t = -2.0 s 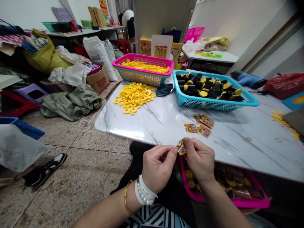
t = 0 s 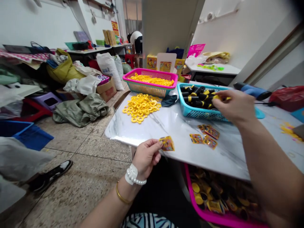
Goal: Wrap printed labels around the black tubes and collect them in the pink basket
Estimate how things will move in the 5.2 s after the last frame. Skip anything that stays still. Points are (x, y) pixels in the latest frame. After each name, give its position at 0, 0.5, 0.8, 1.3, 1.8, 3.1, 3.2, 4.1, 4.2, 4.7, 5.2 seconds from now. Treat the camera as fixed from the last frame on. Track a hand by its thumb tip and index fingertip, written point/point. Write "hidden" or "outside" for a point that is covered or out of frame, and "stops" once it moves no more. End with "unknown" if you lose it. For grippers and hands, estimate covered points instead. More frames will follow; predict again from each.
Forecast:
printed yellow sleeve label: (167, 144) (177, 149) (177, 152) (178, 152) (178, 158) (185, 168) (185, 165) (179, 160) (179, 160) (181, 167) (177, 176)
black tube with yellow cap: (219, 99) (192, 151) (191, 153) (192, 154) (189, 161) (188, 169) (188, 166) (181, 162) (180, 162) (182, 169) (178, 177)
left hand: (165, 142)/(160, 146) (174, 148)/(168, 149) (175, 149)/(169, 151) (177, 150)/(169, 152) (175, 157)/(168, 149) (191, 172)/(195, 165) (190, 171)/(194, 161) (185, 166)/(185, 160) (184, 164)/(183, 157) (182, 174)/(182, 164) (179, 182)/(178, 172)
right hand: (212, 102)/(213, 99) (198, 152)/(197, 143) (199, 160)/(198, 149) (198, 155)/(196, 147) (194, 163)/(194, 154) (193, 176)/(194, 165) (193, 176)/(194, 164) (186, 169)/(186, 159) (186, 169)/(185, 158) (186, 176)/(188, 167) (183, 179)/(180, 175)

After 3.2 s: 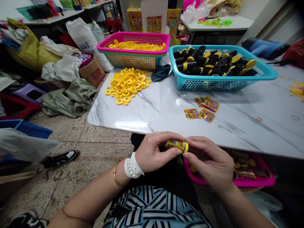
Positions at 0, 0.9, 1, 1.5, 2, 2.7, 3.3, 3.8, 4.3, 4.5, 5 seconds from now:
printed yellow sleeve label: (176, 145) (168, 141) (168, 141) (170, 148) (167, 156) (172, 165) (175, 166) (178, 164) (190, 161) (207, 155) hidden
black tube with yellow cap: (179, 146) (171, 142) (171, 142) (173, 149) (169, 157) (173, 166) (177, 168) (179, 166) (191, 164) (208, 157) hidden
left hand: (181, 150)/(185, 140) (175, 146)/(176, 139) (174, 144)/(174, 136) (173, 154)/(173, 144) (170, 161)/(170, 152) (172, 156)/(168, 166) (179, 162)/(179, 170) (181, 160)/(181, 172) (195, 156)/(193, 177) (206, 159)/(216, 174) (217, 176)/(211, 173)
right hand: (185, 154)/(186, 143) (177, 148)/(177, 139) (177, 148)/(176, 138) (177, 155)/(180, 146) (174, 158)/(172, 154) (177, 167)/(176, 162) (182, 168)/(183, 168) (184, 169)/(185, 167) (196, 169)/(196, 168) (211, 169)/(208, 164) (216, 122)/(212, 117)

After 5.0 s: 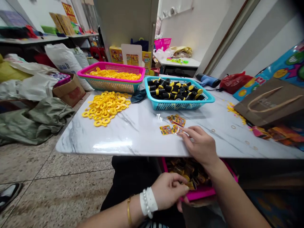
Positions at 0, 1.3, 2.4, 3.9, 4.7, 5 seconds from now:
printed yellow sleeve label: (166, 130) (165, 128) (148, 174) (141, 176) (146, 162) (145, 165)
black tube with yellow cap: hidden (178, 121) (169, 134) (169, 134) (158, 159) (157, 165)
left hand: (192, 188)/(189, 187) (160, 127)/(160, 128) (150, 177)/(148, 175) (139, 175)/(139, 178) (142, 163)/(144, 162) (141, 164)/(143, 166)
right hand: (184, 137)/(181, 133) (176, 124)/(172, 115) (153, 172)/(154, 179) (168, 141)/(168, 132) (159, 164)/(162, 154) (158, 172)/(160, 159)

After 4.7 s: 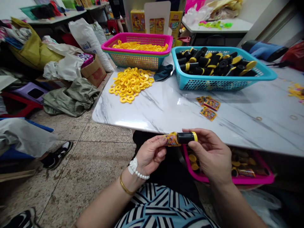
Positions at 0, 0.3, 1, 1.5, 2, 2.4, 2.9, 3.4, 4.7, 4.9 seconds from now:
printed yellow sleeve label: (172, 139) (171, 142) (163, 153) (170, 154) (167, 153) (171, 152) (172, 149) (209, 126) (196, 114) (200, 113)
black tube with yellow cap: (187, 137) (184, 144) (171, 156) (172, 155) (171, 155) (173, 153) (175, 151) (216, 127) (197, 114) (202, 114)
left hand: (169, 139)/(168, 139) (168, 140)/(167, 142) (169, 157)/(168, 150) (169, 153)/(168, 149) (175, 158)/(174, 150) (173, 147)/(172, 145) (178, 153)/(176, 149) (220, 136)/(217, 123) (200, 105)/(194, 112) (208, 109)/(201, 111)
right hand: (187, 142)/(191, 133) (184, 150)/(187, 138) (177, 161)/(174, 151) (179, 162)/(177, 155) (179, 162)/(177, 156) (177, 160)/(176, 154) (179, 160)/(179, 150) (214, 138)/(220, 127) (202, 113)/(200, 110) (205, 116)/(204, 112)

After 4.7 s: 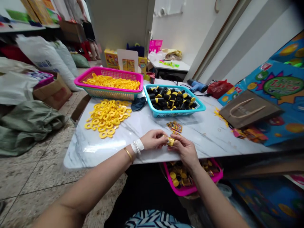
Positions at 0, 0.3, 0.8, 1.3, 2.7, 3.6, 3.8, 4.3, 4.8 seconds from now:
printed yellow sleeve label: (170, 142) (173, 142) (175, 144) (194, 161) hidden hidden hidden hidden hidden
black tube with yellow cap: (171, 142) (174, 143) (176, 145) (192, 160) hidden hidden hidden hidden hidden
printed yellow sleeve label: (176, 132) (176, 132) (176, 132) (176, 132) (176, 132) (175, 136) (176, 141) (181, 138) (175, 139)
left hand: (172, 138)/(169, 140) (177, 141)/(173, 139) (178, 130)/(174, 142) (180, 140)/(175, 140) (175, 136)/(173, 137) (177, 137)/(173, 139) (178, 136)/(173, 139) (181, 132)/(177, 138) (178, 134)/(176, 135)
right hand: (174, 141)/(172, 137) (176, 144)/(175, 139) (177, 145)/(177, 140) (198, 157)/(196, 154) (196, 136)/(199, 132) (178, 144)/(178, 136) (176, 140)/(176, 146) (187, 136)/(183, 142) (176, 138)/(177, 146)

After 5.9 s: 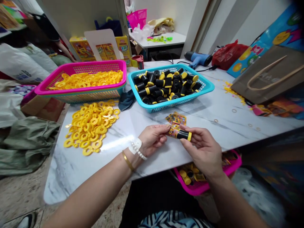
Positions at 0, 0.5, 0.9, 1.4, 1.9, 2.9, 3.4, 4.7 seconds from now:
printed yellow sleeve label: (173, 132) (171, 129) (167, 129) (165, 130) (169, 130) (172, 139) (177, 140) (180, 153)
black tube with yellow cap: (183, 135) (181, 131) (176, 132) (169, 132) (172, 132) (175, 141) (178, 142) (182, 155)
left hand: (173, 126)/(171, 131) (176, 126)/(171, 130) (178, 134)/(165, 120) (174, 133)/(169, 130) (173, 132)/(171, 131) (177, 138)/(174, 141) (179, 135)/(174, 144) (184, 147)/(180, 154)
right hand: (182, 141)/(186, 132) (179, 138)/(184, 128) (177, 139)/(179, 127) (173, 140)/(173, 127) (175, 141)/(177, 131) (178, 144)/(180, 139) (183, 142)/(184, 139) (188, 160)/(189, 160)

